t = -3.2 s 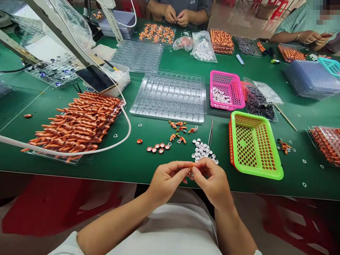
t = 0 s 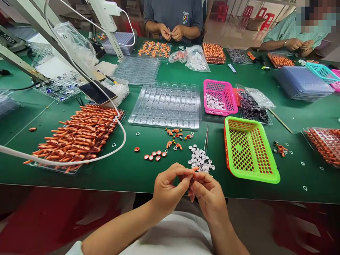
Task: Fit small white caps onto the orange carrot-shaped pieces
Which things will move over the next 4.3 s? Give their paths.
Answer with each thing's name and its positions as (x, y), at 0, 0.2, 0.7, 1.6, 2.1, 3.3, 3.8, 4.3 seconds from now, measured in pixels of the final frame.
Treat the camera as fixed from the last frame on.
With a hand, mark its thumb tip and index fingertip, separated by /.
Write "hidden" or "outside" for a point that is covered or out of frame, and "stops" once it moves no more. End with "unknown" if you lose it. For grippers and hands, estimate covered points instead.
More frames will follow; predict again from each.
orange carrot-shaped piece: (194, 170) (194, 170) (193, 171) (193, 174) (194, 182) (193, 184) (192, 186) (190, 185)
left hand: (190, 176)/(194, 176) (190, 177)/(194, 175) (190, 175)/(193, 174) (190, 180)/(196, 176) (191, 183)/(195, 181) (189, 187)/(194, 185) (187, 188)/(192, 186) (185, 188)/(193, 185)
right hand: (195, 184)/(193, 179) (193, 184)/(191, 179) (194, 183)/(194, 177) (197, 184)/(194, 178) (197, 187)/(195, 181) (197, 188)/(197, 182) stops

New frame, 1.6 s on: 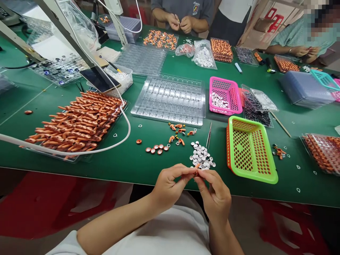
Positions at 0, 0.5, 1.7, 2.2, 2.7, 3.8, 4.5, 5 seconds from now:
orange carrot-shaped piece: (197, 169) (197, 178) (196, 179) (195, 181) (193, 180) (191, 176) (192, 176) (190, 173)
left hand: (193, 175)/(199, 172) (194, 178)/(198, 177) (192, 181)/(197, 180) (191, 183)/(196, 181) (188, 182)/(197, 180) (181, 181)/(195, 175) (193, 179)/(195, 178) (195, 178)/(193, 173)
right hand: (199, 180)/(198, 173) (200, 182)/(198, 177) (199, 184)/(200, 177) (198, 185)/(197, 178) (198, 186)/(193, 179) (192, 182)/(188, 177) (194, 183)/(190, 172) (195, 184)/(189, 174)

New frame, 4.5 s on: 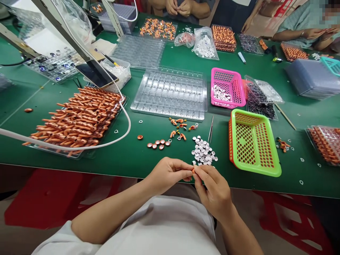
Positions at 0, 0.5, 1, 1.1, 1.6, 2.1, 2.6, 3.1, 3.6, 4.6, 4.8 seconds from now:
right hand: (196, 177)/(191, 166) (197, 178)/(190, 169) (199, 176)/(194, 169) (199, 174)/(197, 170) (197, 177)/(196, 174) (197, 177)/(197, 175) (200, 177)/(198, 174) (200, 177)/(200, 172) (201, 176)/(199, 171) stops

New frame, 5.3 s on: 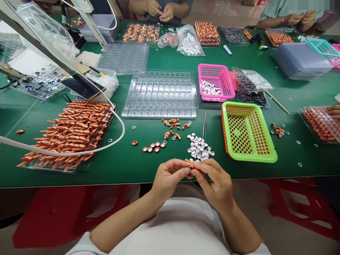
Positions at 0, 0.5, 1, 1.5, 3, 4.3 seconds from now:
orange carrot-shaped piece: (190, 164) (190, 165) (190, 167) (191, 168) (191, 177) (190, 171)
left hand: (191, 170)/(190, 167) (191, 169)/(189, 168) (189, 169)/(188, 166) (190, 170)/(190, 167) (193, 182)/(190, 171) (192, 177)/(191, 170)
right hand: (197, 171)/(192, 165) (196, 171)/(191, 163) (195, 173)/(190, 162) (194, 173)/(189, 161) (195, 183)/(190, 173) (193, 176)/(190, 163)

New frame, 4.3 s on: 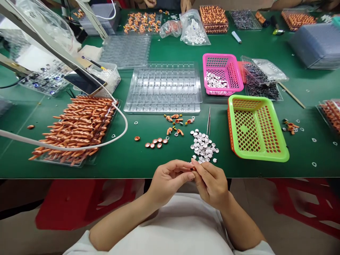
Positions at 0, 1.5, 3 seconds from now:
left hand: (195, 175)/(193, 169) (191, 170)/(189, 172) (193, 177)/(187, 165)
right hand: (196, 174)/(192, 161) (193, 176)/(188, 164) (192, 177)/(187, 165)

